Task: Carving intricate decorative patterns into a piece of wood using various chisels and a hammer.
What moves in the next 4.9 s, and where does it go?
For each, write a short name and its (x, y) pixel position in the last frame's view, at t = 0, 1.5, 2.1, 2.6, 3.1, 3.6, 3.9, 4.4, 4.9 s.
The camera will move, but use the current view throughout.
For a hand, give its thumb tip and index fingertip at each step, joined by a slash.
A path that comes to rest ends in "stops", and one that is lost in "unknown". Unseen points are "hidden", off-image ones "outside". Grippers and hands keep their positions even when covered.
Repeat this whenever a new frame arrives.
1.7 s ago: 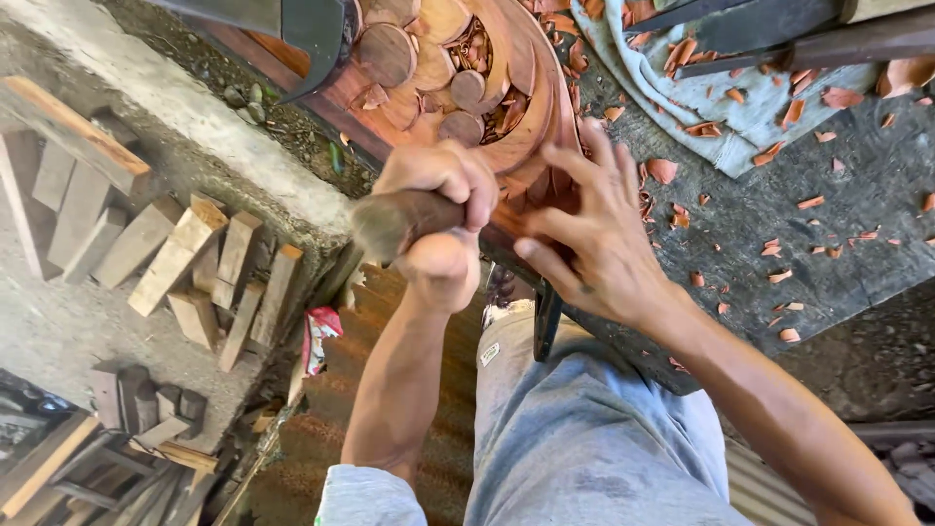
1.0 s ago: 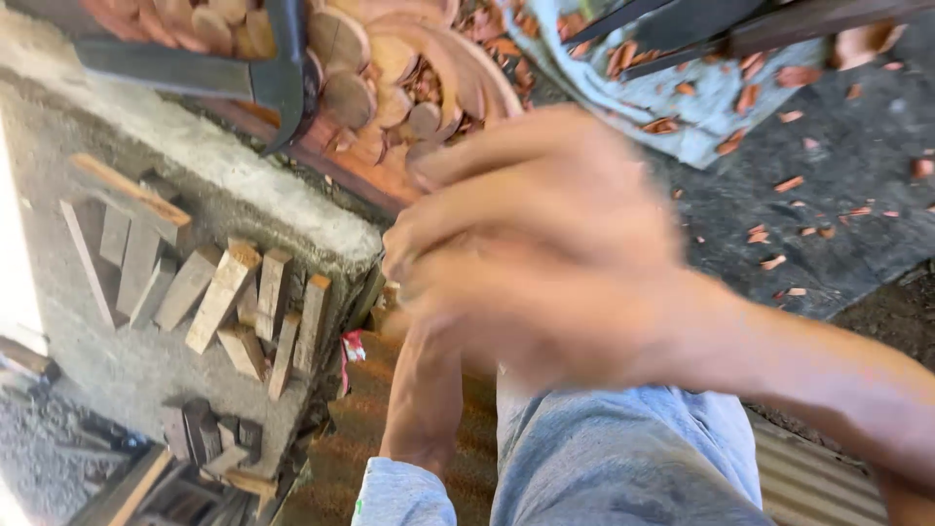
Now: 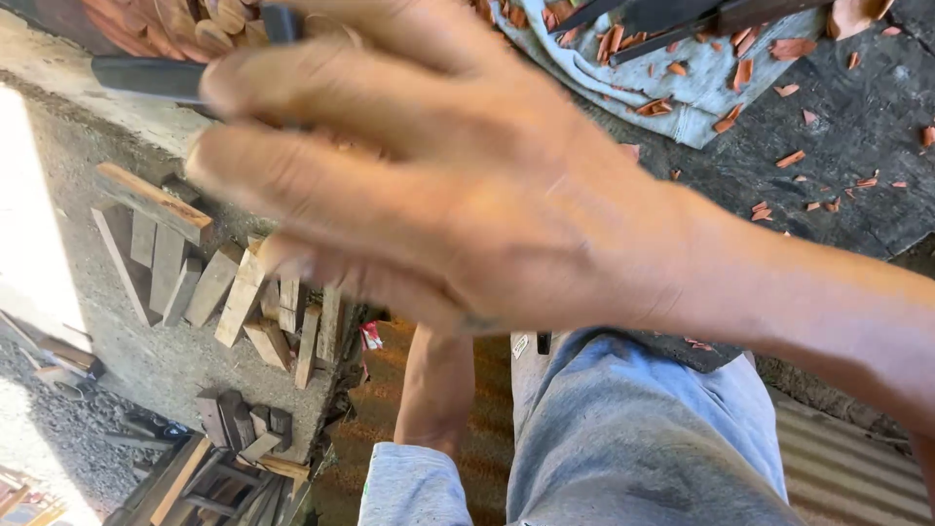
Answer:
narrow chisel with brown wooden handle: hidden (400, 283) (482, 332) (460, 344) (451, 340) (447, 340) (445, 345) (453, 352) (443, 346)
left hand: (406, 280)/(443, 217) (372, 337)/(406, 275) (475, 429)/(461, 348) (480, 420)/(432, 334) (461, 407)/(411, 329) (467, 398)/(407, 326) (471, 406)/(410, 331) (472, 419)/(428, 343) (457, 409)/(411, 333)
right hand: (325, 241)/(250, 153) (452, 134)/(404, 83) (449, 385)/(463, 341) (458, 369)/(470, 349) (459, 365)/(465, 345) (450, 356)/(463, 337) (449, 359)/(464, 339) (457, 373)/(464, 360) (450, 362)/(458, 348)

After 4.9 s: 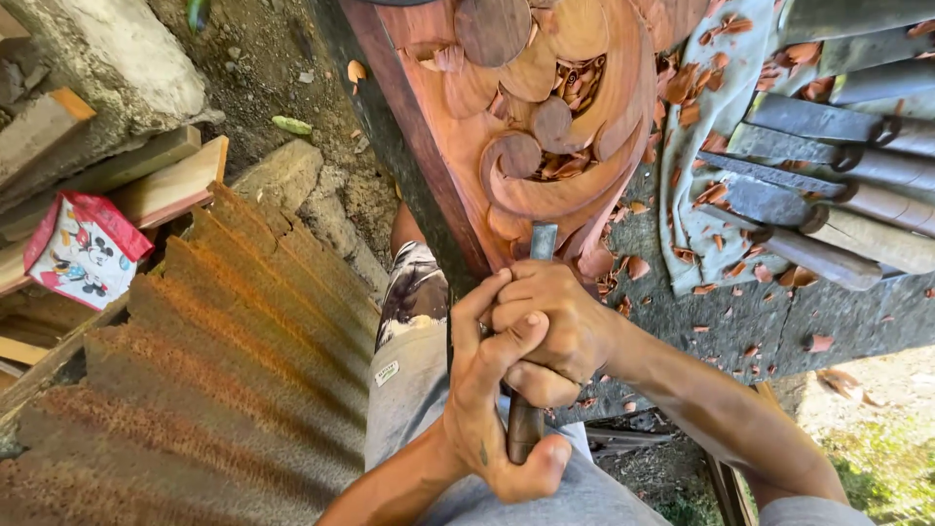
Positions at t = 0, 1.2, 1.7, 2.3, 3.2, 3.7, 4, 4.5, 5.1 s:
narrow chisel with brown wooden handle: (532, 351) (604, 346) (608, 351) (576, 354) (651, 465) outside (880, 331) (828, 337) (860, 274)
left hand: (553, 445)/(530, 327) (669, 444)/(639, 343) (642, 446)/(635, 347) (609, 443)/(587, 334) outside/(693, 420) outside/(895, 253) outside/(841, 255) (854, 394)/(803, 299) (889, 330)/(830, 247)
right hand: (515, 372)/(537, 354) (593, 365)/(611, 345) (589, 364)/(598, 355) (564, 377)/(578, 359) (642, 443)/(649, 431) outside outside outside outside

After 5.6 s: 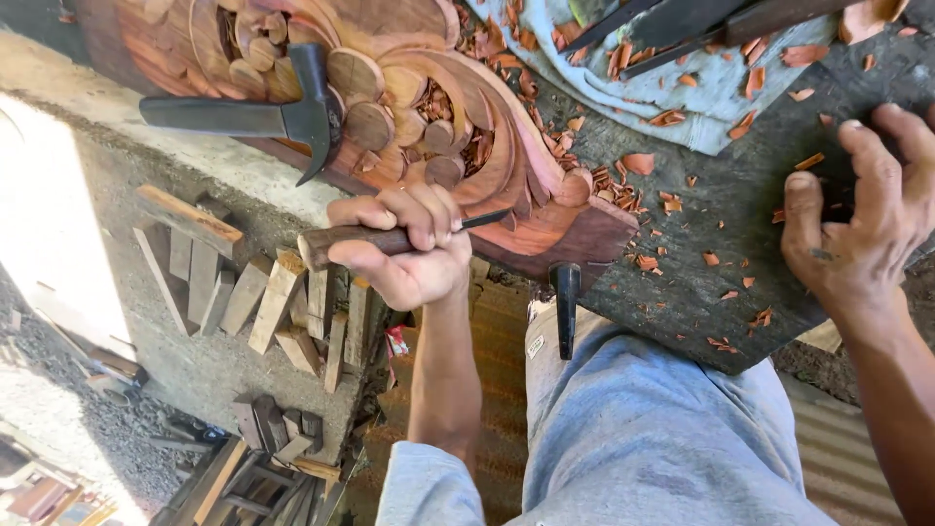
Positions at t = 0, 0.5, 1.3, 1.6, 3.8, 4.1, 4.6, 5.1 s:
narrow chisel with brown wooden handle: (402, 237) (408, 241) (544, 195) outside outside stops
left hand: (365, 253)/(400, 221) (354, 267)/(390, 229) (575, 207)/(562, 139) outside (250, 10)/outside unknown
right hand: (806, 190)/(847, 153) (812, 193)/(845, 150) (814, 140)/(867, 103) (870, 123)/(927, 83) unknown

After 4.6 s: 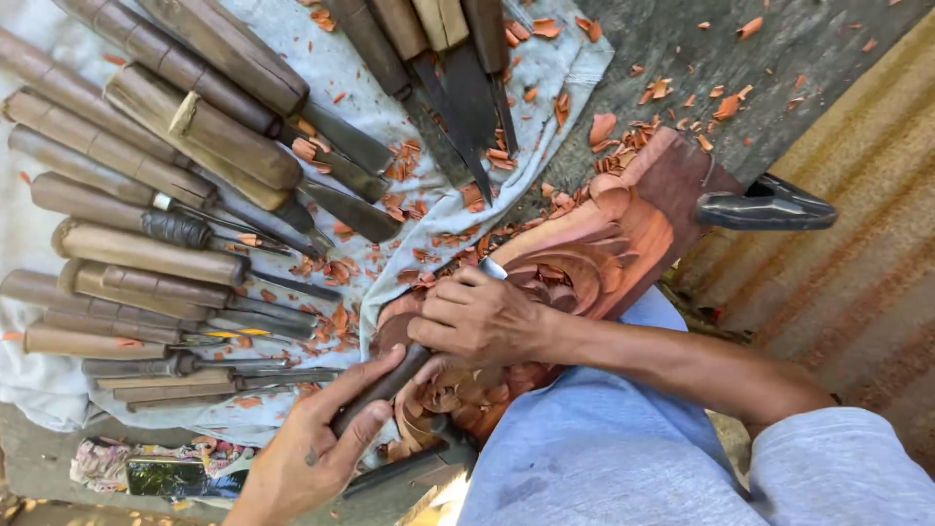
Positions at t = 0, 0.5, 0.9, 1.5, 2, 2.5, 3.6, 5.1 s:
wide gouge with long dark wooden handle: (409, 358) (416, 340) (427, 328) (426, 319) (429, 324) (440, 312) (434, 309) (454, 274)
left hand: (387, 409)/(396, 351) (387, 390)/(408, 338) (392, 380)/(415, 333) (381, 371)/(402, 331) (375, 379)/(403, 339) (407, 360)/(422, 321) (386, 359)/(410, 322) (412, 315)/(437, 280)
right hand: (425, 373)/(418, 328) (421, 356)/(425, 307) (416, 366)/(445, 299) (419, 339)/(435, 286) (422, 343)/(436, 285) (420, 339)/(455, 276) (431, 343)/(445, 281) (447, 296)/(481, 267)

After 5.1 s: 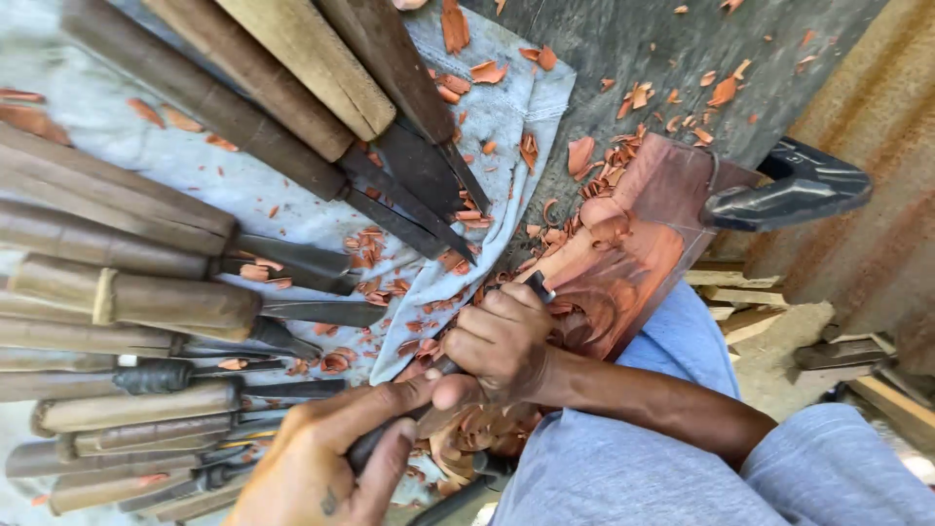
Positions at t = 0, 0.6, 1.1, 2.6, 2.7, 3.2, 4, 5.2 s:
wide gouge with long dark wooden handle: (440, 374) (452, 362) (422, 387) (440, 357) (442, 357) (448, 344) (428, 364) (440, 350)
left hand: (400, 432)/(421, 387) (399, 452)/(392, 392) (380, 439)/(399, 391) (294, 508)/(334, 417) (335, 478)/(369, 389) (391, 409)/(385, 355) (380, 433)/(405, 381) (310, 439)/(305, 427)
right hand: (433, 410)/(471, 352) (438, 357)/(488, 333) (422, 429)/(436, 356) (453, 336)/(479, 326) (455, 333)/(480, 326) (451, 316)/(477, 322) (427, 402)/(438, 330) (434, 377)/(484, 319)

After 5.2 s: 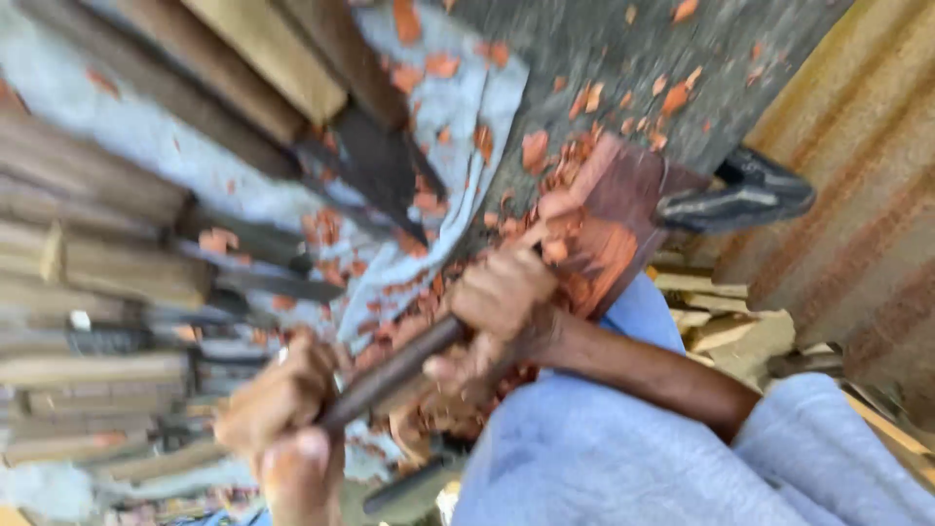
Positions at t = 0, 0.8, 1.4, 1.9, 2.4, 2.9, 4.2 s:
wide gouge with long dark wooden handle: (431, 342) (446, 397) (424, 359) (431, 349) (416, 338) (433, 340) (417, 395)
left hand: (307, 426)/(298, 417) (405, 462)/(404, 417) (402, 415)/(419, 373) (402, 406)/(417, 372) (383, 403)/(401, 361) (401, 393)/(403, 372) (391, 455)/(408, 403)
right hand: (424, 368)/(472, 314) (424, 433)/(452, 374) (422, 402)/(438, 329) (415, 390)/(456, 330) (420, 379)/(432, 309) (429, 391)/(455, 315) (422, 432)/(430, 363)

